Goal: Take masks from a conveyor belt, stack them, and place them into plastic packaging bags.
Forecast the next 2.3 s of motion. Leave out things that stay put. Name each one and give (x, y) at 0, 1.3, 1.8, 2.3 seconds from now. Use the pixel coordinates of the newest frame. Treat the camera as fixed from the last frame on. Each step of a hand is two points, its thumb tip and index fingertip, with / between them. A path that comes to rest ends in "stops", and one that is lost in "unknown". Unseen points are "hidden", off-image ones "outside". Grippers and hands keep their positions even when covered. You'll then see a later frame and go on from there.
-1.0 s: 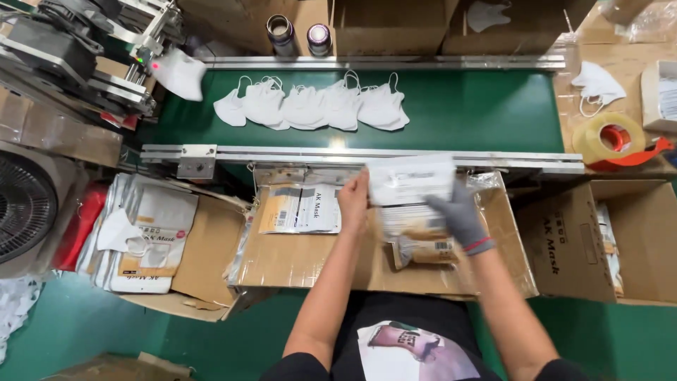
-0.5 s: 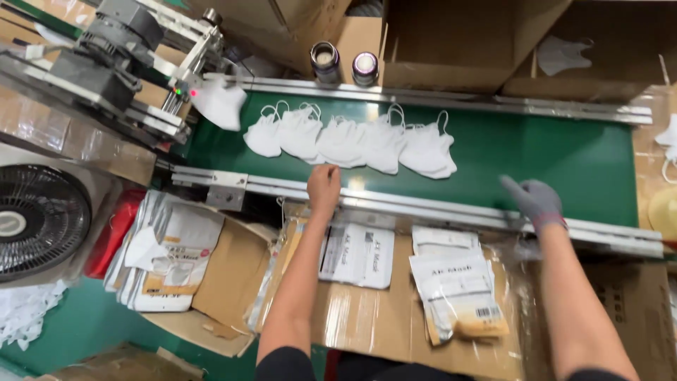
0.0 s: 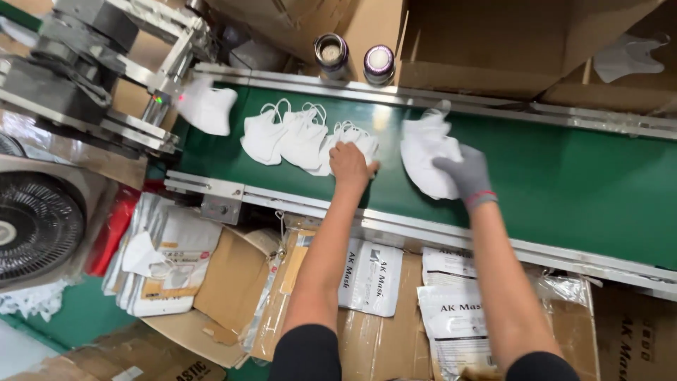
bunch of white face masks: (418, 156) (399, 181) (389, 170) (397, 171)
left hand: (374, 158)/(351, 152) (399, 198)/(387, 164) (383, 189)/(378, 162) (390, 184)/(378, 164)
right hand: (433, 162)/(436, 151) (400, 179)/(405, 158) (434, 172)/(442, 145) (405, 186)/(419, 153)

